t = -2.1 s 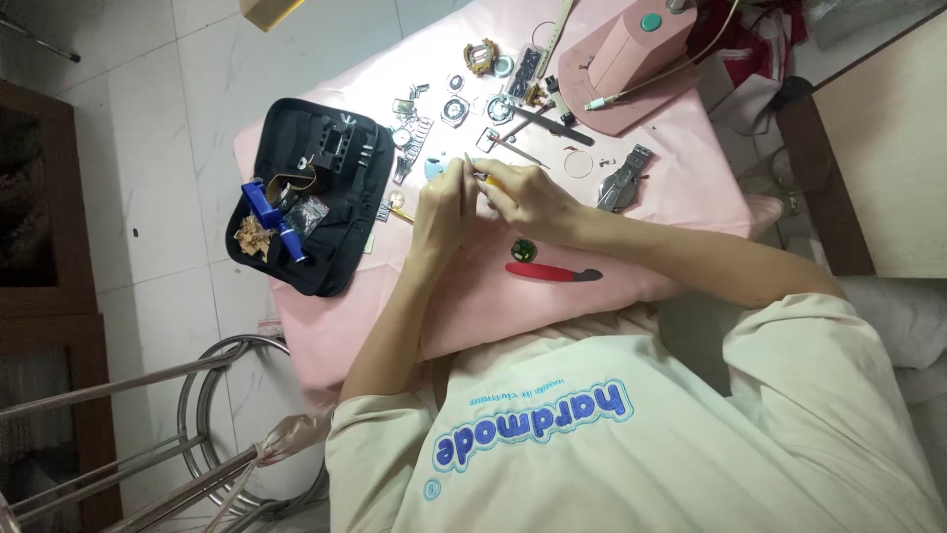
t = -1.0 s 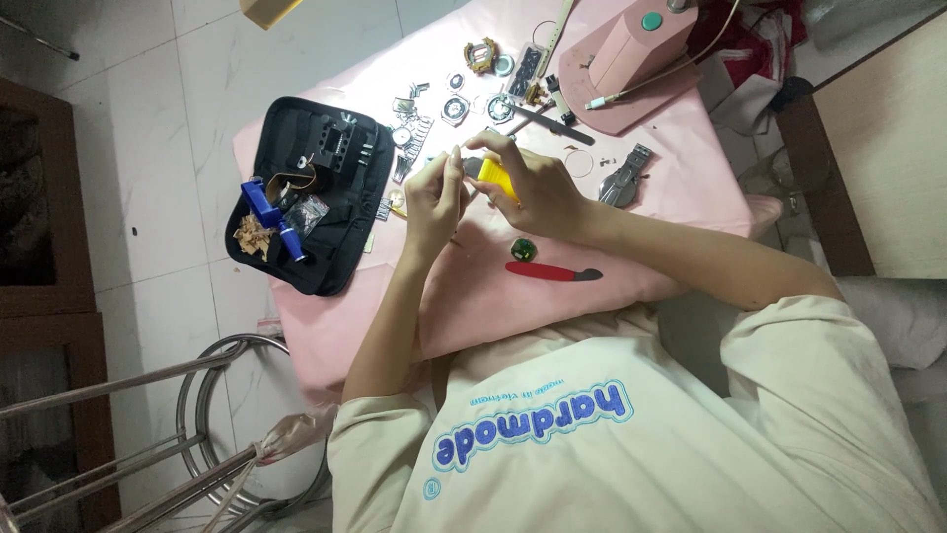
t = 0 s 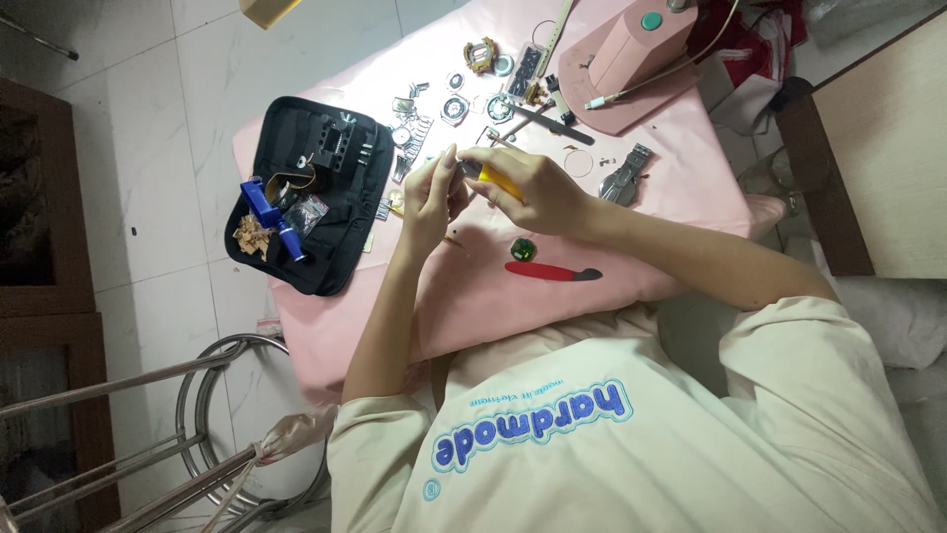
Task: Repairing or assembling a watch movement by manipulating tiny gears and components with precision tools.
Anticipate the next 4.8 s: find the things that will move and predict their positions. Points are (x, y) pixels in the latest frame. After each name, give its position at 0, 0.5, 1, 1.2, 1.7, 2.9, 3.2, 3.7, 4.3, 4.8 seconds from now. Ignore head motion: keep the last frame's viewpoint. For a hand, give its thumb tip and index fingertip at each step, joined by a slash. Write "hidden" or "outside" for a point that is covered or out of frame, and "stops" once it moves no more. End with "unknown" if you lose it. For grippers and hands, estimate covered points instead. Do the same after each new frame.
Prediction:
left hand: (447, 152)/(453, 195) (458, 165)/(471, 186) (458, 166)/(471, 190) (450, 178)/(464, 195) (457, 172)/(468, 191) (466, 167)/(478, 169) (473, 170)/(473, 180) (478, 173)/(474, 185) (465, 159)/(467, 175) (458, 150)/(468, 182)
right hand: (473, 186)/(457, 154) (473, 187)/(460, 147) (478, 186)/(468, 158) (477, 189)/(466, 158) (478, 185)/(464, 151) (478, 179)/(467, 152) (481, 173)/(472, 175) (484, 138)/(504, 198) (468, 189)/(463, 142) (457, 204)/(461, 143)

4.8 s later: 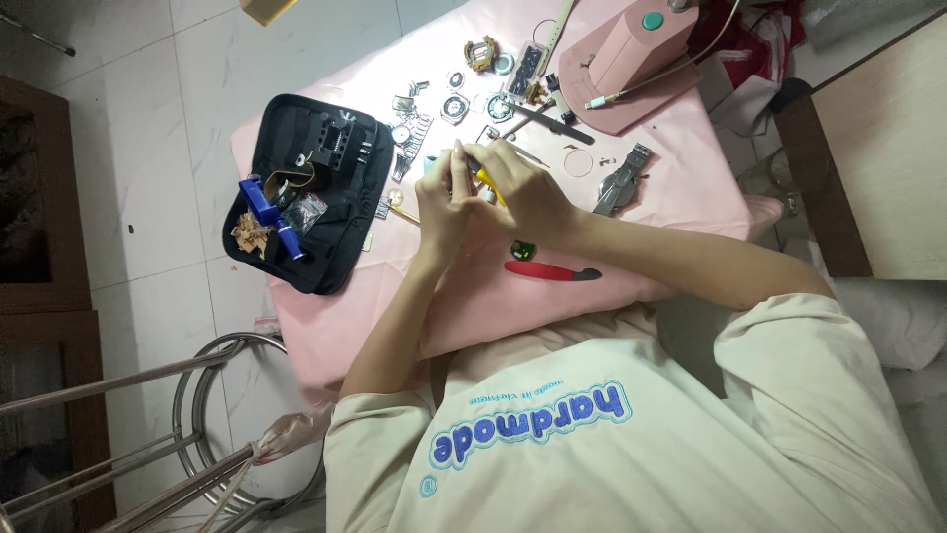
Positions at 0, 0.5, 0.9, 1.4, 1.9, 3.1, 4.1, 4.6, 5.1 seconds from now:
yellow-handled pry knife: (485, 179) (488, 184) (488, 186) (490, 181) (508, 168) stops
left hand: (458, 150)/(468, 181) (476, 211)/(465, 170) (464, 163)/(459, 155) (480, 186)/(465, 173) (469, 164)/(468, 180) (472, 166)/(467, 186) (463, 158)/(466, 180) (462, 158)/(464, 182) (429, 149)/(475, 182)
right hand: (458, 204)/(461, 142) (460, 214)/(462, 147) (457, 206)/(457, 143) (463, 192)/(462, 149) (473, 153)/(485, 183) (479, 154)/(495, 184) (472, 160)/(473, 182) (467, 149)/(485, 187) (479, 153)/(466, 166)

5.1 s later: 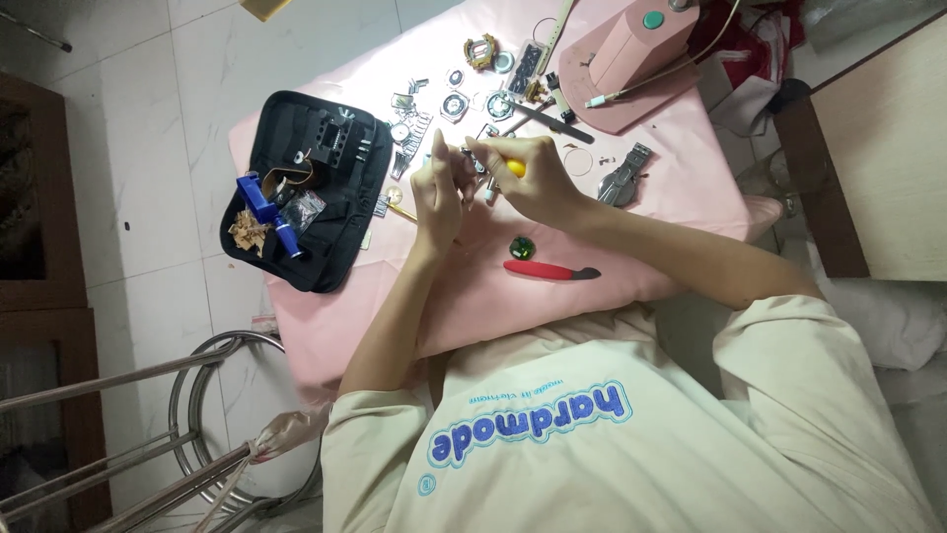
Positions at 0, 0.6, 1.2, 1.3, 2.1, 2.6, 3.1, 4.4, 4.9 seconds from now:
left hand: (430, 147)/(475, 180) (453, 147)/(472, 180) (450, 145)/(468, 179) (451, 145)/(467, 181) (451, 150)/(465, 182) (451, 148)/(466, 177) (449, 154)/(470, 167) (445, 147)/(472, 179) (440, 148)/(475, 181)
right hand: (480, 152)/(466, 165) (476, 160)/(457, 156) (482, 155)/(467, 164) (479, 156)/(459, 157) (476, 137)/(495, 172) (477, 143)/(466, 158) (481, 141)/(454, 138) stops

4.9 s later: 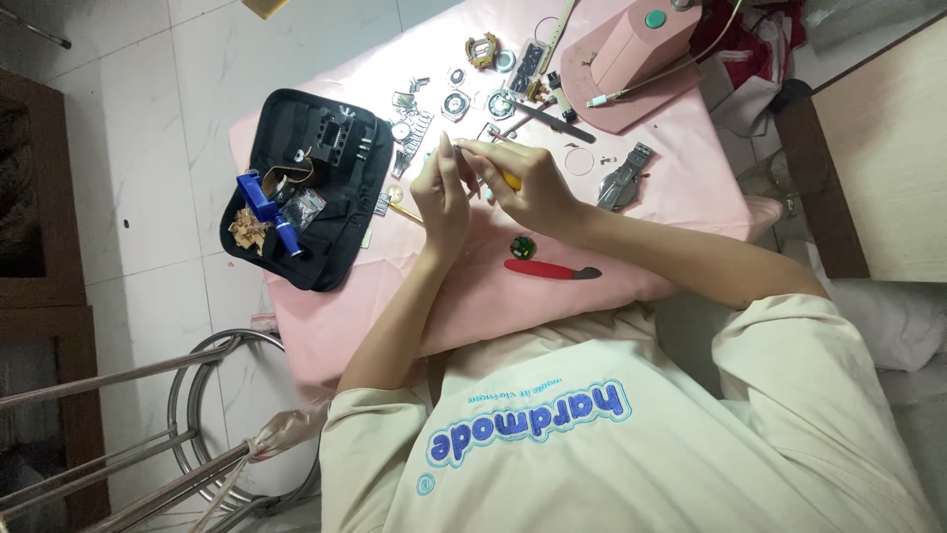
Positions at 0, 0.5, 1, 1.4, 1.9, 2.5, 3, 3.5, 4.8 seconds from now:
left hand: (442, 146)/(477, 180) (439, 146)/(472, 167) (437, 152)/(472, 173) (429, 150)/(461, 150) (445, 155)/(471, 175) (449, 155)/(473, 176) (437, 166)/(471, 182) (453, 173)/(474, 179) (462, 157)/(468, 184)
right hand: (477, 164)/(457, 141) (464, 180)/(460, 144) (469, 172)/(463, 147) (469, 175)/(464, 150) (469, 176)/(464, 145) (471, 176)/(460, 143) (469, 174)/(466, 147) (479, 167)/(465, 143) (480, 140)/(498, 186)

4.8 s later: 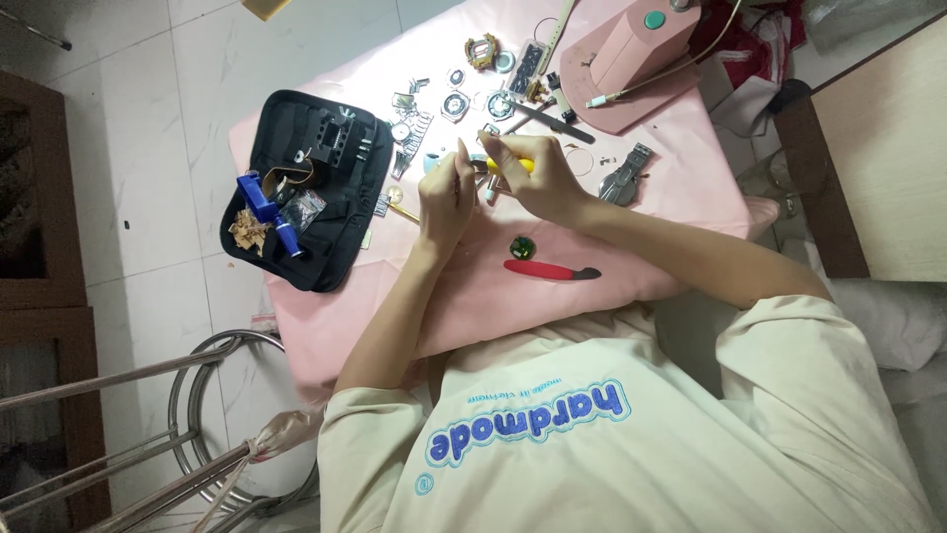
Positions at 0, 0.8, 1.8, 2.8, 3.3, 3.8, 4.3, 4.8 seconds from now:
right hand: (479, 140)/(497, 186) (492, 122)/(500, 169) (481, 140)/(489, 180) (479, 160)/(477, 185) (480, 157)/(478, 184) (477, 154)/(485, 185) (479, 152)/(477, 182) (484, 161)/(478, 174)

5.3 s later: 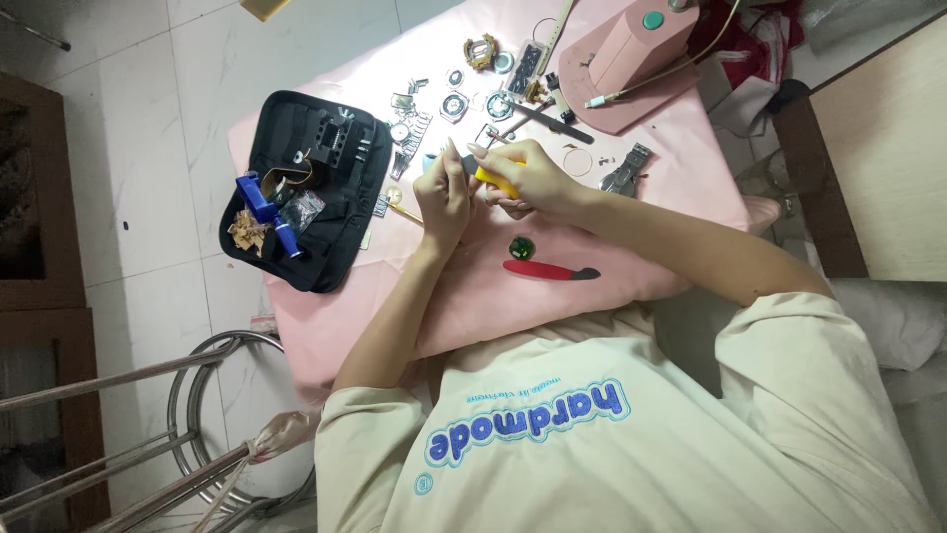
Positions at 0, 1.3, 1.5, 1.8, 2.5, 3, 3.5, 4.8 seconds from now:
right hand: (474, 144)/(484, 185) (484, 157)/(491, 182) (478, 169)/(477, 172) (476, 174)/(478, 166) (477, 164)/(473, 171) (483, 141)/(490, 182) (477, 154)/(488, 180) (481, 131)/(488, 173)

